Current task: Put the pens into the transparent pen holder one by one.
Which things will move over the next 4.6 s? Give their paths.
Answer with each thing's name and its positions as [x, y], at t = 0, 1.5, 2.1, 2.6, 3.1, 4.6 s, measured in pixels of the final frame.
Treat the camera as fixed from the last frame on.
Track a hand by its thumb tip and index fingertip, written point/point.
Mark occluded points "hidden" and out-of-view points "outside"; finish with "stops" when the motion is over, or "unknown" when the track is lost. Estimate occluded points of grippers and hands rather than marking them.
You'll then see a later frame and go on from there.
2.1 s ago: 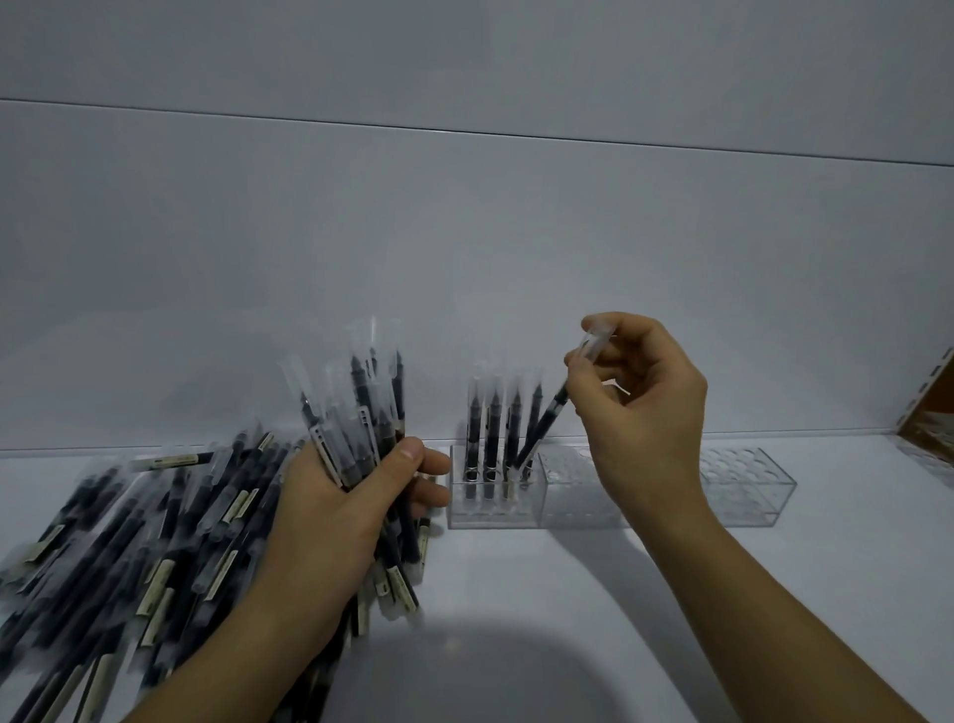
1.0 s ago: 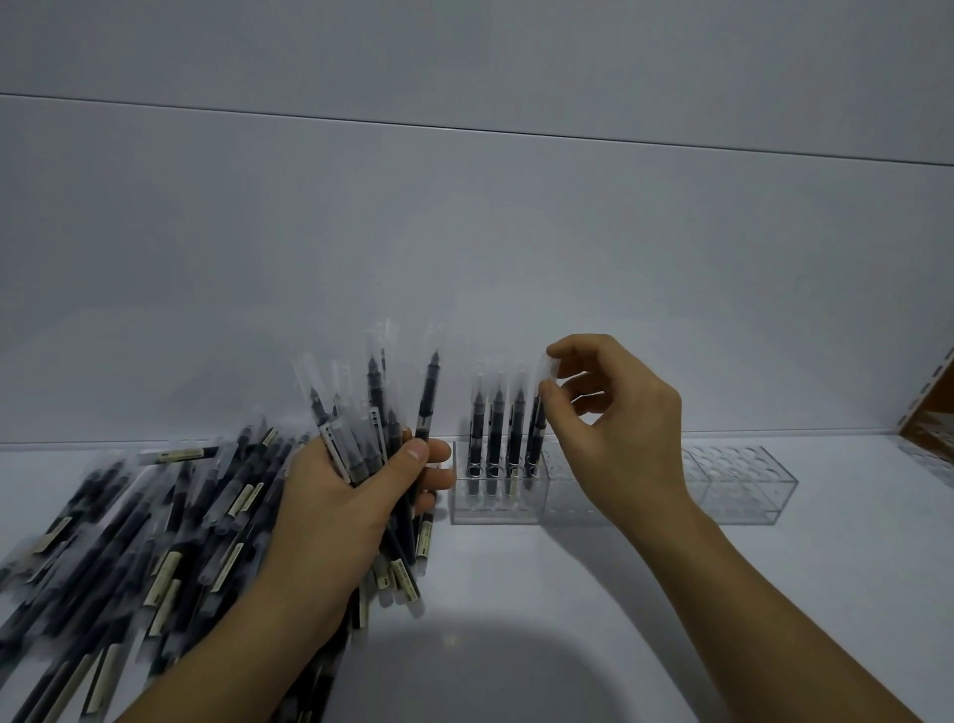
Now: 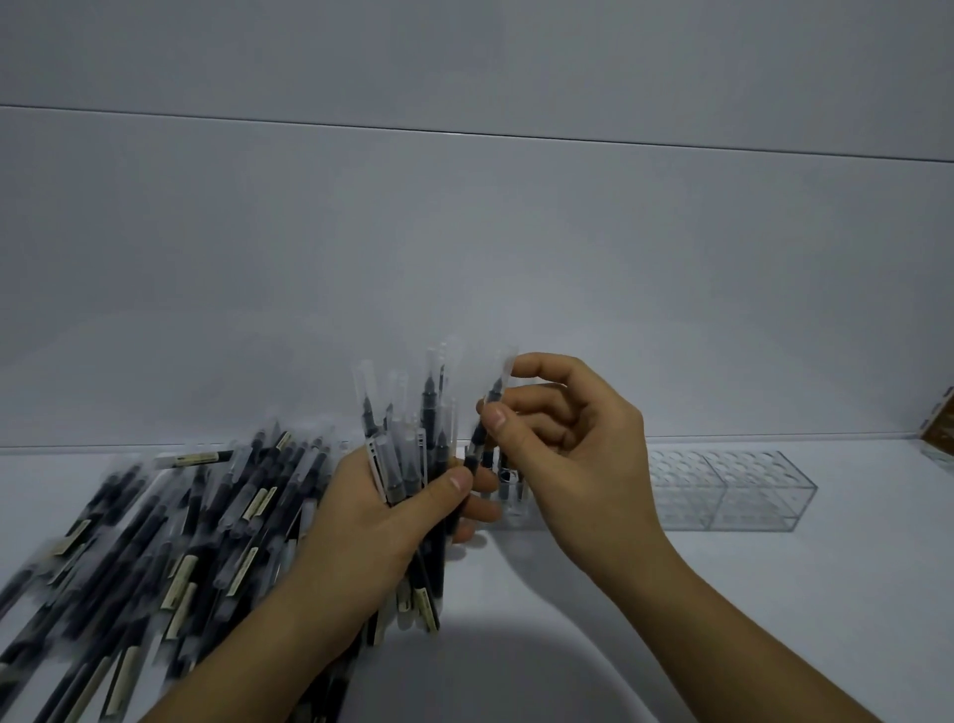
bunch of black pens: [414, 489] [366, 459] [375, 466] [385, 471] stops
black pen with clear cap: hidden [419, 457] [432, 472] [486, 451] [547, 403] [507, 460]
left hand: [460, 473]/[476, 464] [402, 426]/[418, 420] [430, 438]/[426, 422] [430, 443]/[435, 431] stops
right hand: [489, 412]/[507, 374] [483, 414]/[494, 358] [491, 410]/[502, 380] [509, 394]/[540, 356] [564, 363]/[589, 324] [508, 406]/[515, 376]

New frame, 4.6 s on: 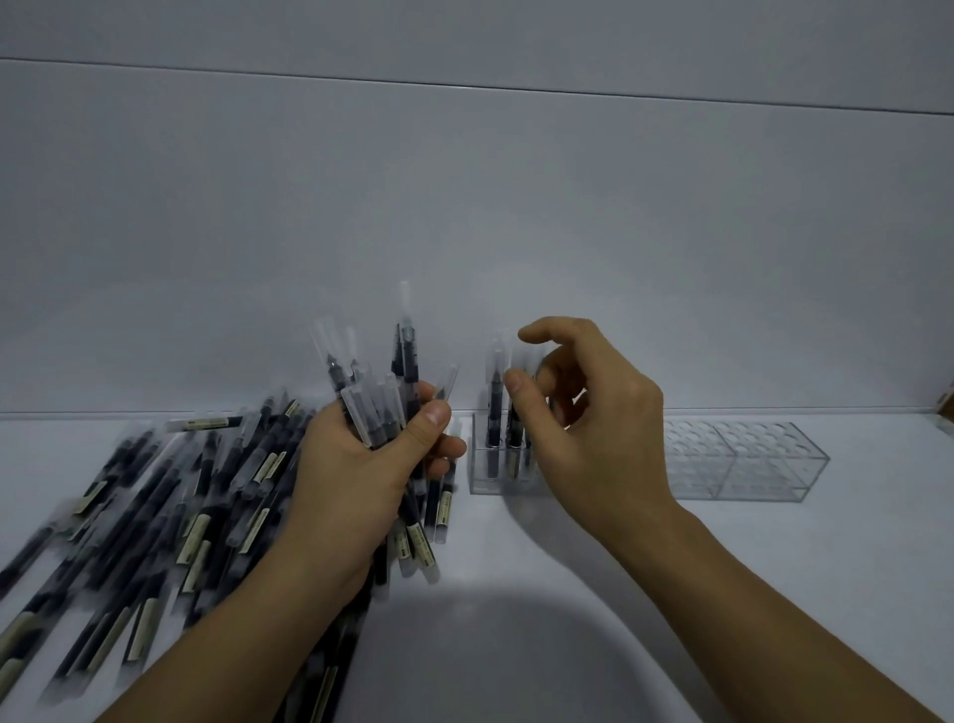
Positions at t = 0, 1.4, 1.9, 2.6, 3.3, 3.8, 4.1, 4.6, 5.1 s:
bunch of black pens: [385, 437] [412, 445] [417, 451] [436, 459] [419, 456] [414, 454] [408, 451] [396, 445] [397, 445]
black pen with clear cap: hidden [575, 371] [543, 411] [526, 419] [506, 428] stops
black pen with clear cap: hidden [447, 396] [449, 397] [484, 405] [578, 366] [580, 374] [583, 379] [553, 411] [527, 429]
left hand: [437, 405]/[437, 396] [465, 413]/[451, 462] [458, 425]/[452, 459] [482, 439]/[490, 422] [452, 424]/[464, 439] [452, 415]/[446, 463] [445, 408]/[467, 435] [432, 394]/[457, 433] [433, 395]/[455, 432]
right hand: [515, 372]/[523, 341] [619, 308]/[601, 282] [558, 345]/[553, 322] [506, 366]/[529, 331] [605, 308]/[632, 266] [577, 328]/[621, 290] [573, 330]/[619, 290] [532, 367]/[568, 328] [503, 391]/[534, 357]

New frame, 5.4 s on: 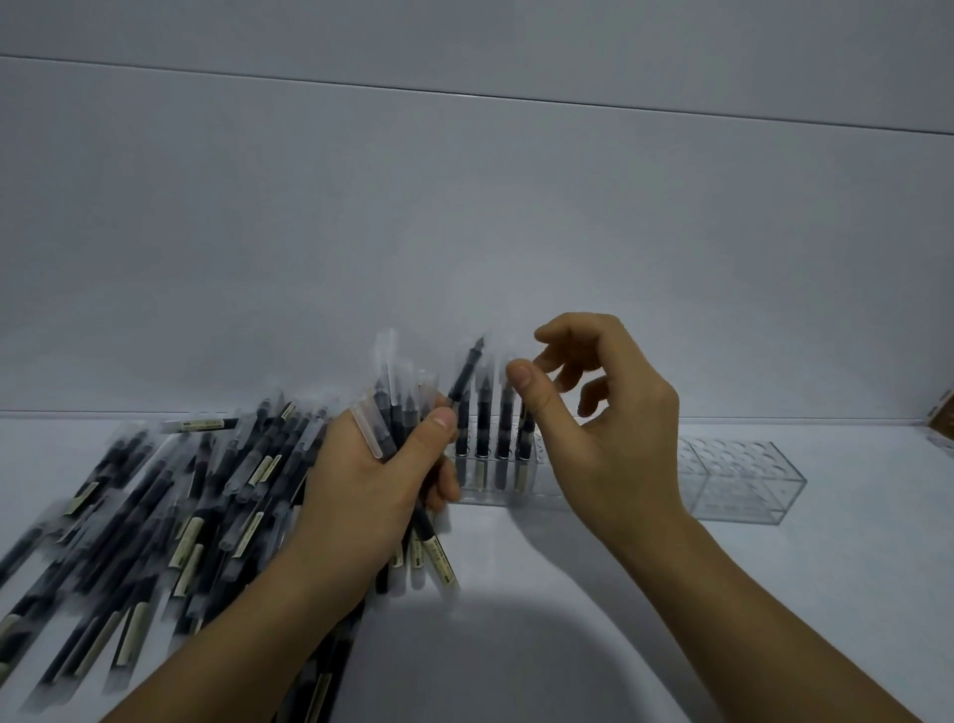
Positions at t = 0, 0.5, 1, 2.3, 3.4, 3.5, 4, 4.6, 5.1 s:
bunch of black pens: [405, 450] [435, 456] [436, 457] [415, 438] [426, 443] [423, 444] stops
black pen with clear cap: [450, 402] [514, 397] [613, 439] [548, 387] [542, 404] stops
black pen with clear cap: hidden hidden hidden [456, 417] [497, 424] [538, 421] [610, 368] [569, 392] [556, 408]
left hand: [444, 404]/[459, 430] [483, 434]/[491, 428] [481, 425]/[474, 446] [449, 408]/[456, 407] [466, 422]/[476, 417] [462, 420]/[467, 425] [470, 417]/[455, 440] [466, 418]/[464, 409] [465, 414]/[465, 412]
right hand: [522, 359]/[543, 338] [527, 359]/[542, 330] [606, 370]/[572, 363] [552, 356]/[554, 316] [541, 351]/[544, 357] [575, 335]/[573, 339] [648, 304]/[655, 304] [567, 347]/[580, 334] [543, 365]/[559, 345]

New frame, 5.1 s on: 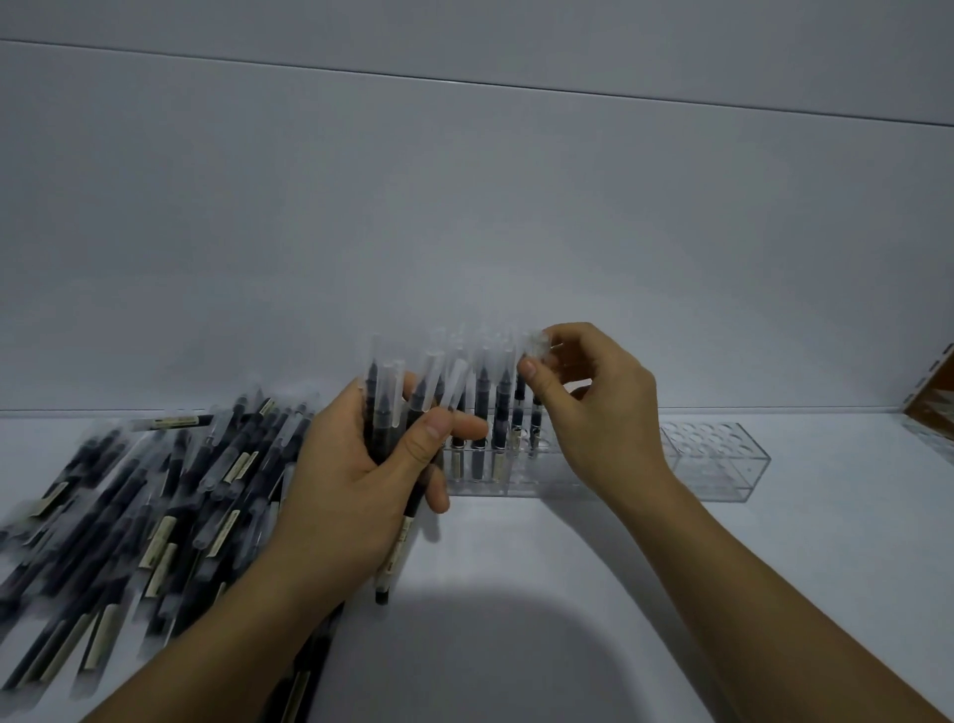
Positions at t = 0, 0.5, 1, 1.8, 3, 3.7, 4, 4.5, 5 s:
bunch of black pens: [402, 444] [401, 445] [388, 446] [399, 447] [426, 456] [402, 445] [404, 448] [388, 445] [393, 446]
black pen with clear cap: [423, 474] [424, 478] [520, 419] [600, 349] [560, 399] stops
black pen with clear cap: hidden hidden hidden hidden hidden [429, 449] [435, 456] [541, 354] [619, 338]
left hand: [442, 406]/[443, 405] [443, 407]/[453, 399] [422, 394]/[441, 418] [428, 410]/[447, 402] [448, 443]/[467, 433] [429, 407]/[446, 388] [435, 412]/[453, 396] [411, 400]/[436, 405] [421, 402]/[441, 422]
right hand: [524, 356]/[540, 336] [476, 376]/[457, 371] [558, 317]/[554, 331] [620, 310]/[624, 277] [563, 364]/[555, 335] [506, 367]/[495, 340] [475, 396]/[457, 378] [583, 302]/[587, 308] [628, 314]/[644, 285]

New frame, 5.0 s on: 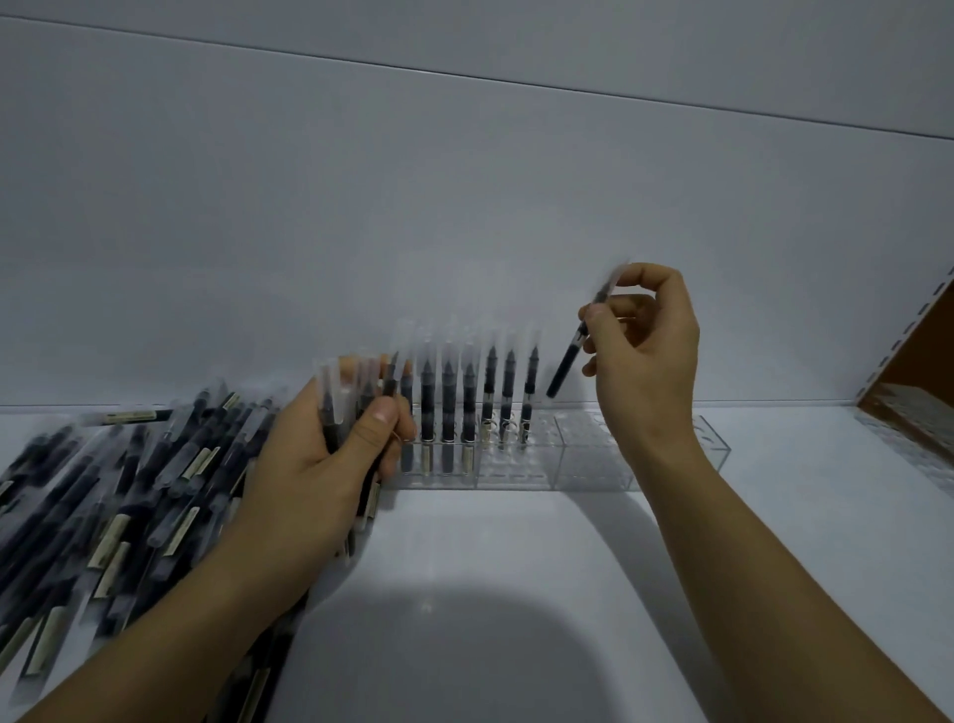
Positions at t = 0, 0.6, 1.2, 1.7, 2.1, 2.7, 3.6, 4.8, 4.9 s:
bunch of black pens: [358, 440] [361, 440] [385, 451] [372, 437] [365, 429] [320, 420] [371, 436] [382, 438] [374, 440]
black pen with clear cap: [584, 331] [570, 347] [549, 385] [546, 396] stops
black pen with clear cap: hidden hidden hidden hidden [413, 411] [502, 359] [498, 381] hidden hidden
left hand: [386, 395]/[407, 415] [383, 398]/[408, 364] [402, 430]/[427, 420] [393, 399]/[418, 425] [397, 393]/[421, 402] [342, 369]/[374, 362] [401, 404]/[412, 399] [407, 410]/[437, 410] [405, 409]/[437, 398]
right hand: [595, 309]/[610, 280] [579, 320]/[585, 294] [555, 366]/[555, 351] [555, 336]/[572, 299] [453, 363]/[455, 336] [537, 310]/[555, 289] [498, 345]/[514, 308] [454, 361]/[456, 333] [470, 351]/[465, 326]

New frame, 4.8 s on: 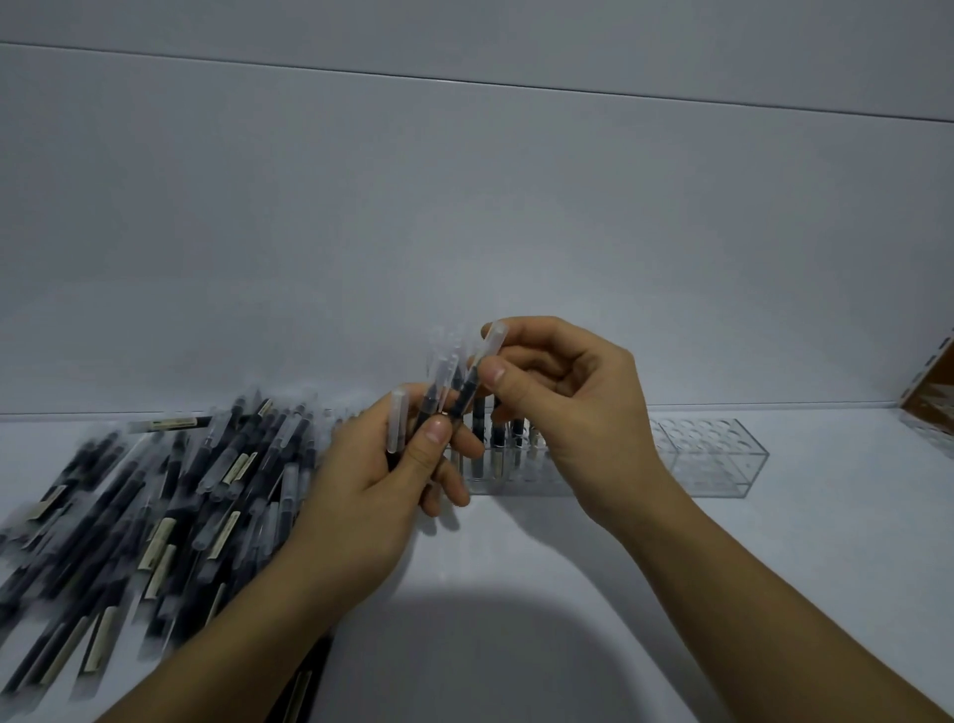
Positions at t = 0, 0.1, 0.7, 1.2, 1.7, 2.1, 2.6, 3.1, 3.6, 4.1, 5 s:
bunch of black pens: [416, 444] [408, 445] [410, 447] [414, 447] [413, 448] [411, 447] [412, 449] [424, 463] [421, 495] [416, 458] [442, 467]
black pen with clear cap: [459, 407] [472, 410] [566, 364] [567, 364] [551, 385] [540, 404] stops
black pen with clear cap: hidden hidden hidden [439, 423] [441, 427] [442, 426] [434, 430] [455, 445] [530, 401] [595, 368] [564, 405]
left hand: [440, 416]/[469, 415] [438, 415]/[469, 404] [443, 409]/[430, 430] [440, 417]/[458, 440] [438, 420]/[462, 415] [443, 420]/[458, 416] [432, 426]/[434, 440] [448, 442]/[453, 452] [418, 426]/[461, 437] [423, 424]/[439, 428] [457, 437]/[459, 414]
right hand: [486, 367]/[488, 339] [502, 356]/[496, 331] [592, 321]/[600, 275] [587, 320]/[589, 275] [564, 346]/[560, 301] [553, 366]/[539, 327] [553, 352]/[538, 328] [490, 399]/[515, 362] [578, 337]/[607, 322] [631, 303]/[651, 284] [568, 359]/[572, 339]

